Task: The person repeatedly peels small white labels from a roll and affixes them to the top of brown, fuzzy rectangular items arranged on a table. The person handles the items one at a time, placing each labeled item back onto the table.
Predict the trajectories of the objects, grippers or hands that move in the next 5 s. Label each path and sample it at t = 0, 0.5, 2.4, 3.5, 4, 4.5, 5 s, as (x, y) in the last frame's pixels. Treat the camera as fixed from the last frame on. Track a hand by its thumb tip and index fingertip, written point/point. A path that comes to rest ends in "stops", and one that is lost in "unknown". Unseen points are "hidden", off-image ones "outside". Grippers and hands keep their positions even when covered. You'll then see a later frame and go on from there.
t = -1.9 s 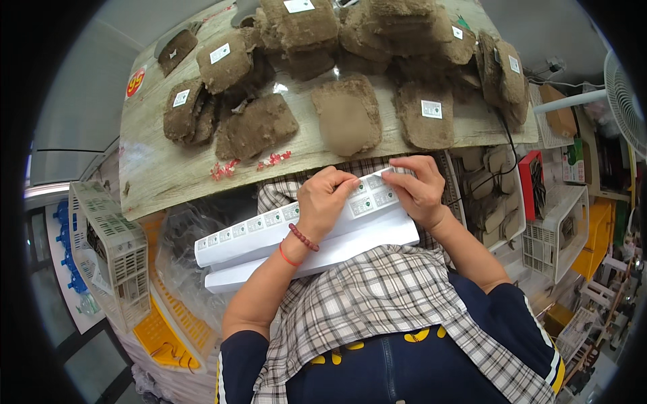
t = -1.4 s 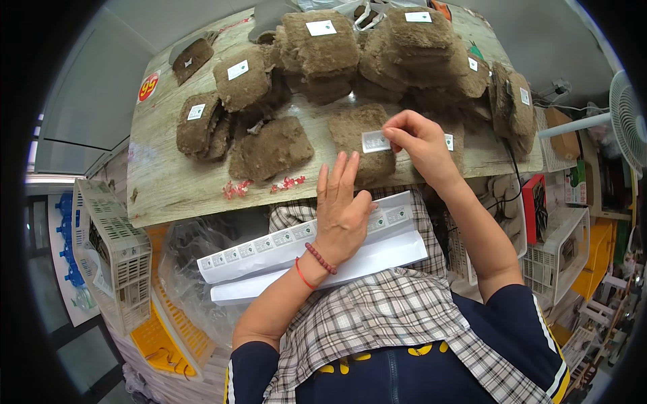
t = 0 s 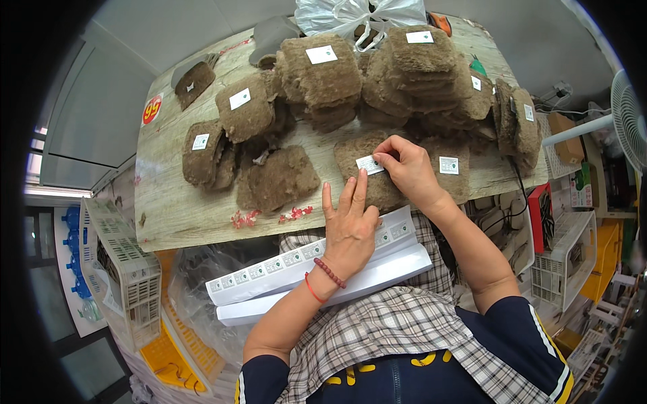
white label backing sheet: (319, 268) (319, 269) (318, 280) (321, 258) (320, 255) (318, 252) (316, 249)
small white label: (370, 165) (369, 166) (441, 155) stops
small white label: hidden hidden (381, 234) (369, 158) stops
left hand: (376, 221)/(369, 220) (373, 219)/(368, 219) (368, 227)/(366, 228) (369, 215)/(367, 218) stops
right hand: (377, 156)/(380, 154) (373, 161)/(379, 139) (389, 233)/(390, 228) (376, 146)/(377, 147) (375, 149)/(377, 148) stops

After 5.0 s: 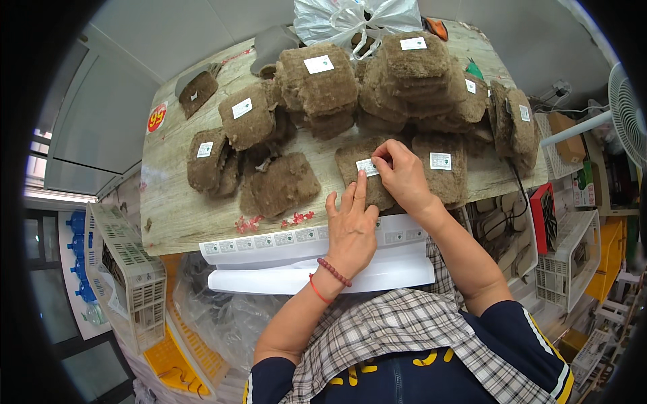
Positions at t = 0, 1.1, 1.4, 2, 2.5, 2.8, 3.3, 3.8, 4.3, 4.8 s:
white label backing sheet: (318, 255) (317, 255) (322, 259) (331, 273) (327, 272) (325, 269) (329, 255) (329, 252) stops
brown fuzzy pad: (367, 173) (365, 173) (395, 158) (443, 168) stops
small white label: (368, 167) (366, 166) (394, 159) (444, 160) stops
small white label: hidden hidden hidden (380, 235) (380, 231) (386, 222) (370, 166) (370, 166) (366, 169) (366, 163)
left hand: (367, 219)/(368, 219) (370, 215)/(370, 215) (365, 226)/(365, 225) (368, 226)/(372, 219) (368, 227)/(368, 222) (355, 228)/(353, 231) (367, 212)/(365, 211) stops
right hand: (376, 159)/(380, 156) (375, 148)/(384, 142) (414, 135)/(418, 133) (393, 232)/(391, 224) (391, 232)/(392, 228) (400, 219)/(401, 217) (379, 156)/(382, 156) (380, 157)/(383, 156) (376, 161)/(382, 143) (379, 148)/(385, 142)

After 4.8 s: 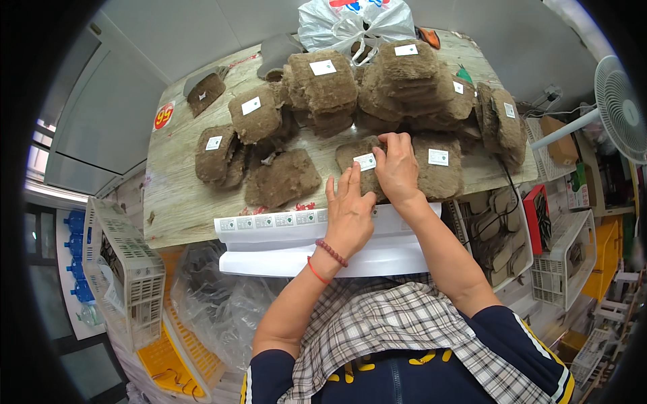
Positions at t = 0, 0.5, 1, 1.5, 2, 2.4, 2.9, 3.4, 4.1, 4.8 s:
white label backing sheet: (330, 241) (333, 248) (349, 264) (343, 267) (341, 264) (340, 264) (343, 250) stops
brown fuzzy pad: (364, 170) (375, 159) (436, 156) stops
small white label: (365, 162) (373, 156) (437, 146) stops
small white label: hidden hidden (374, 226) (372, 230) (372, 230) (374, 229) (367, 166) (364, 171) (361, 172) (357, 176)
left hand: (367, 206)/(368, 207) (364, 218)/(362, 216) (365, 226)/(370, 220) (362, 228)/(367, 219) (361, 227)/(366, 220) (356, 226)/(354, 222) (361, 212)/(361, 212) stops
right hand: (377, 148)/(382, 142) (397, 133)/(394, 133) (425, 183)/(422, 172) (390, 230)/(385, 226) (389, 231)/(382, 225) (387, 227)/(389, 224) (377, 157)/(378, 158) (373, 159)/(376, 161) (370, 166)/(371, 155) (374, 155)/(376, 150)

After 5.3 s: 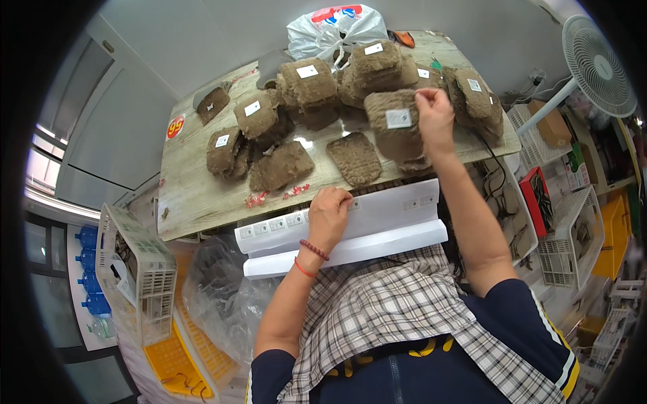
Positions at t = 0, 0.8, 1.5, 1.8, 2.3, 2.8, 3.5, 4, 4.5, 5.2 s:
brown fuzzy pad: (395, 123) (416, 135) (416, 135) (416, 135) (416, 135) (416, 135) (416, 135) (416, 135) (416, 135) hidden
brown fuzzy pad: (354, 159) (354, 159) (354, 159) (354, 159) (354, 159) (354, 159) (354, 159) (354, 162) (353, 157) (415, 128)
brown fuzzy pad: (284, 165) (284, 165) (284, 165) (284, 165) (284, 165) (284, 165) (284, 165) (281, 167) (291, 158) (336, 170)
small white label: (398, 118) (414, 123) (414, 123) (414, 123) (414, 123) (414, 123) (414, 123) (414, 123) (414, 123) hidden
small white label: (354, 205) (354, 210) (354, 209) (364, 204) (357, 156) (354, 157) (353, 156) (354, 154) (352, 151) (416, 118)
left hand: (348, 201)/(348, 200) (343, 210)/(348, 199) (343, 210)/(349, 198) (339, 207)/(346, 195) (349, 187)/(353, 169) (350, 190)/(353, 168) (367, 193)/(355, 160) (306, 188)/(297, 167) (295, 177)/(293, 165) (361, 195)/(358, 187)
right hand: (415, 95)/(417, 94) (371, 207)/(364, 201) (366, 205)/(367, 202) (374, 199)/(375, 195) (362, 146)/(366, 147) (361, 149)/(364, 147) (361, 150)/(363, 135) (355, 156)/(369, 131) (359, 140)/(367, 132) (431, 183)/(438, 178)

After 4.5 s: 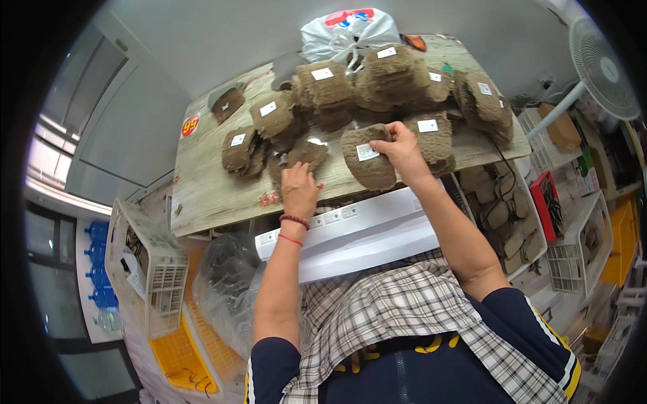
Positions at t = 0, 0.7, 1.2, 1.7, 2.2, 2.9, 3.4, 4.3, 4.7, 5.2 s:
white label backing sheet: (354, 232) (362, 233) (354, 243) (372, 240) stops
brown fuzzy pad: (368, 157) (429, 130) stops
brown fuzzy pad: (306, 157) (351, 169) stops
small white label: (367, 151) (429, 120) stops
small white label: hidden hidden hidden (365, 220) (371, 224) (374, 232) (354, 164) stops
left hand: (311, 175)/(308, 164) (375, 194)/(372, 186) (398, 222)/(397, 195) (339, 241)/(338, 217) (349, 231)/(350, 223) (349, 227)/(350, 219) (351, 199)/(350, 181) (359, 198)/(352, 168) (364, 199)/(354, 168) (314, 184)/(309, 167)
right hand: (374, 141)/(382, 133) (444, 184)/(451, 180) (426, 202)/(426, 186) (455, 202)/(453, 190) (389, 224)/(382, 215) (389, 226)/(387, 223) (362, 157)/(363, 159) (363, 162)/(364, 163) (364, 163)/(366, 144) (368, 170)/(364, 158)

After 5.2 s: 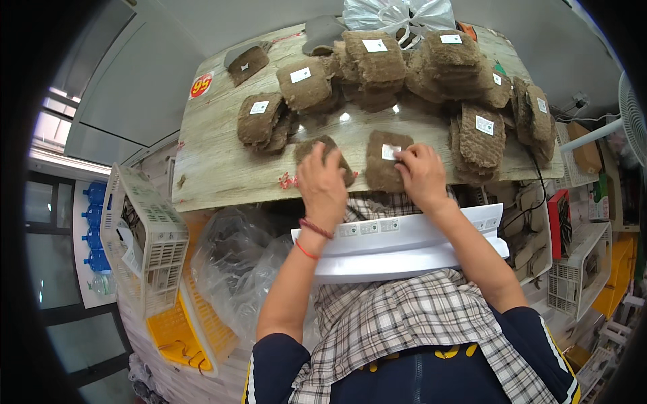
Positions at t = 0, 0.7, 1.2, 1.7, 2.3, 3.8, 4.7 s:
brown fuzzy pad: (389, 161) (394, 154) (421, 145) stops
brown fuzzy pad with clip: (323, 162) (328, 171) (357, 163) (357, 165) (357, 165) (357, 165) (363, 160)
small white label: (391, 153) (410, 143) (423, 137) stops
small white label: (390, 225) (390, 225) (390, 225) (384, 229) (385, 242) (360, 161) (360, 155)
left hand: (341, 171)/(338, 151) (307, 182)/(313, 181) (366, 188)/(368, 176) (366, 226)/(369, 222) (365, 223)/(367, 219) (368, 204)/(360, 163) (353, 160)/(340, 155)
right hand: (404, 163)/(401, 150) (379, 169)/(368, 160) (406, 191)/(404, 186) (401, 229)/(396, 224) (400, 231)/(401, 231) (367, 154)/(371, 151) (372, 159)/(385, 135)

